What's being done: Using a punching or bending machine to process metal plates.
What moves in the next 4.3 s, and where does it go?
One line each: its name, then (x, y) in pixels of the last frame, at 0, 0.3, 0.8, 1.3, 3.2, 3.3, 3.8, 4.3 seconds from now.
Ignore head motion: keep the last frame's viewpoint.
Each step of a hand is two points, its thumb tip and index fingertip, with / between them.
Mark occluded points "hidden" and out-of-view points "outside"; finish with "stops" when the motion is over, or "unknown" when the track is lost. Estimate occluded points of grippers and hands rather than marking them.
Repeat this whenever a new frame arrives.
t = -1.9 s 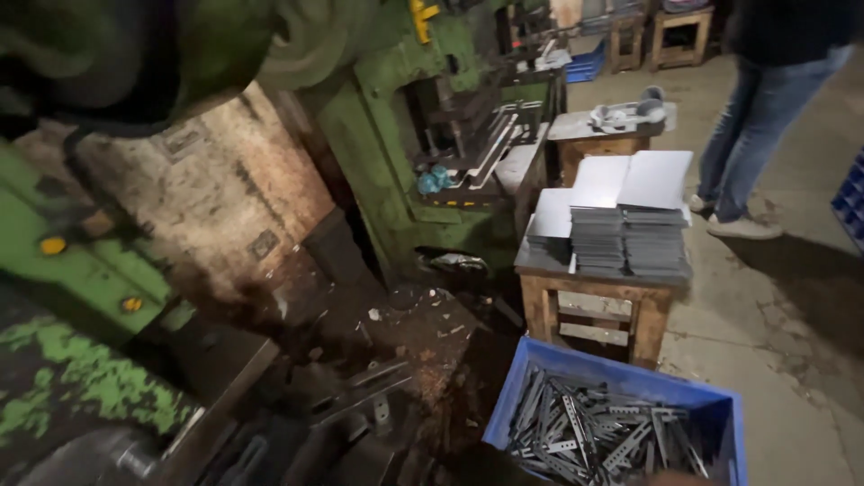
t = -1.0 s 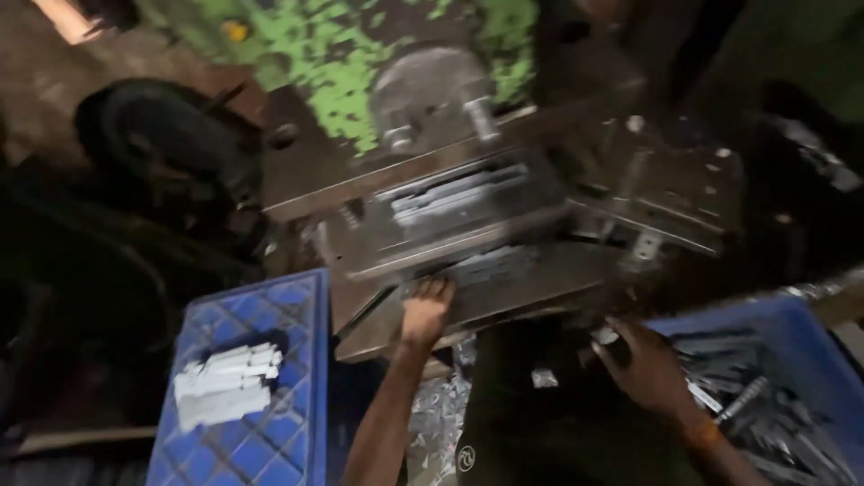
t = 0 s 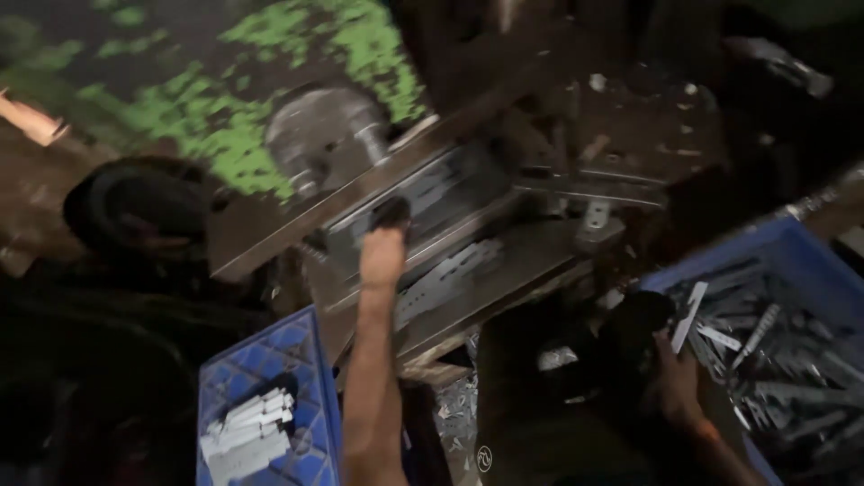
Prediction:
perforated metal strip: (687, 319) (672, 329) (558, 269) (401, 275) hidden hidden hidden hidden
perforated metal strip: (412, 205) (407, 209) (407, 209) (391, 218) hidden hidden hidden hidden
perforated metal strip: hidden hidden hidden hidden (501, 276) (462, 284) (388, 264) (618, 310)
perforated metal strip: hidden hidden hidden hidden hidden hidden (371, 226) (649, 300)
left hand: (408, 224)/(406, 203) (456, 293)/(442, 274) (405, 299)/(398, 298) (426, 299)/(427, 279) (391, 302)/(391, 298) (397, 310)/(397, 308) (431, 306)/(431, 291) (394, 239)/(394, 221)
right hand: (660, 336)/(650, 336) (649, 335)/(646, 338) (560, 283)/(575, 265) (436, 241)/(412, 227) (535, 279)/(537, 255) (505, 281)/(495, 251) (421, 250)/(410, 237) (616, 331)/(610, 313)

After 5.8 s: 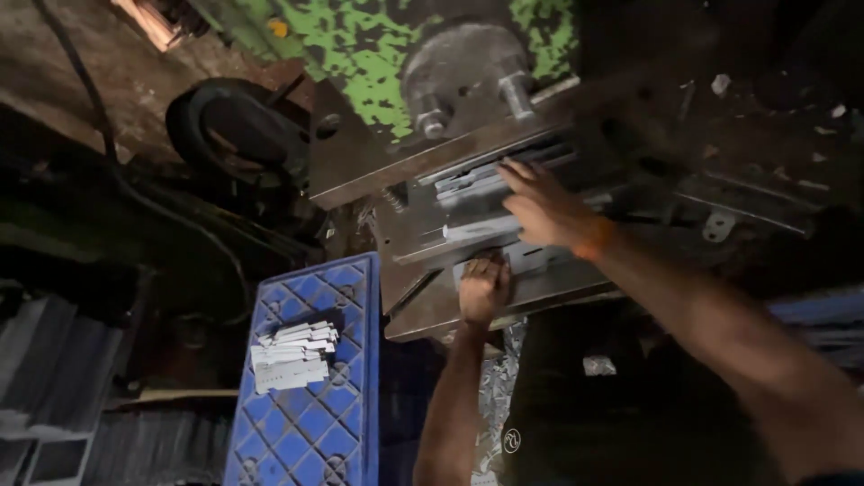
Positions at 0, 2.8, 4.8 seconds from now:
left hand: (506, 265)/(500, 265) (488, 240)/(495, 228) (447, 278)/(455, 250)
right hand: (522, 225)/(519, 210) (646, 367)/(657, 362) (635, 316)/(643, 300)

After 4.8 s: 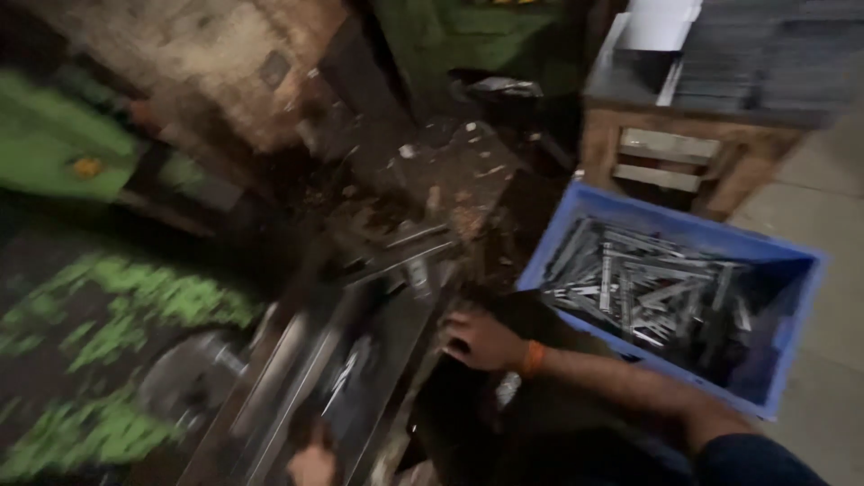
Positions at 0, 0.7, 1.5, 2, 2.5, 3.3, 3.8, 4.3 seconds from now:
perforated metal strip: hidden (259, 402) (552, 333) (502, 276) (339, 402) (488, 322) (516, 331) (405, 344)
left hand: (333, 449)/(321, 420) (344, 427)/(339, 413) (306, 373)/(285, 358) unknown
right hand: (449, 354)/(444, 338) (291, 391)/(273, 369) (550, 313)/(537, 314) (489, 303)/(485, 308) (367, 365)/(344, 357) (490, 329)/(488, 332) (510, 325)/(503, 329) (427, 353)/(426, 336)

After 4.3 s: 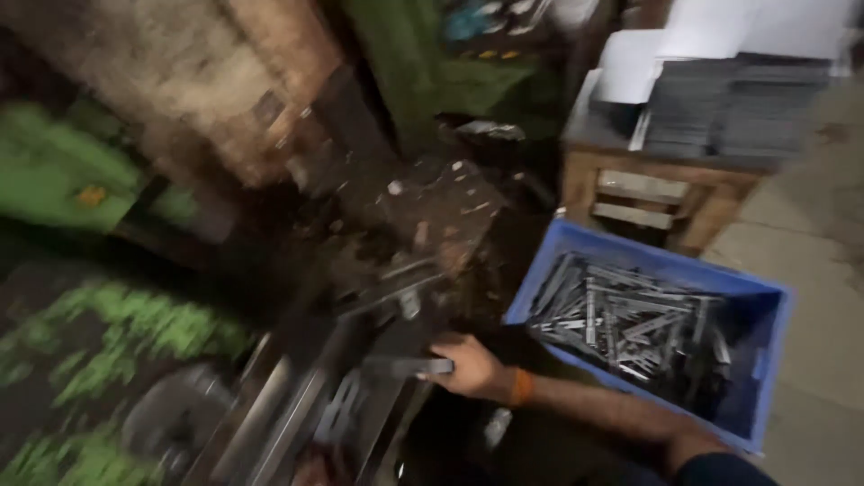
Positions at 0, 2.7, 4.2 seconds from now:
right hand: (431, 374)/(430, 358) (530, 406)/(528, 391) (470, 393)/(464, 376)

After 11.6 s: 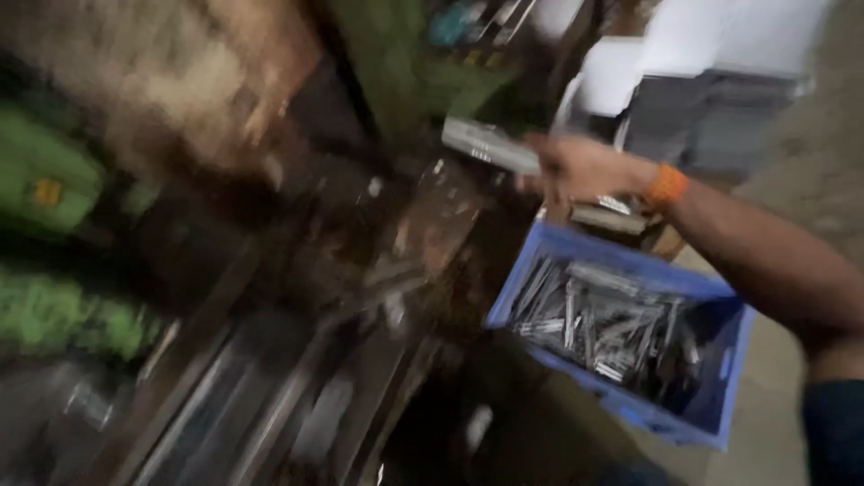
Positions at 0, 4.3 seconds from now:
bunch of bent metal strips: (497, 149) outside
right hand: (537, 179)/(524, 137) outside

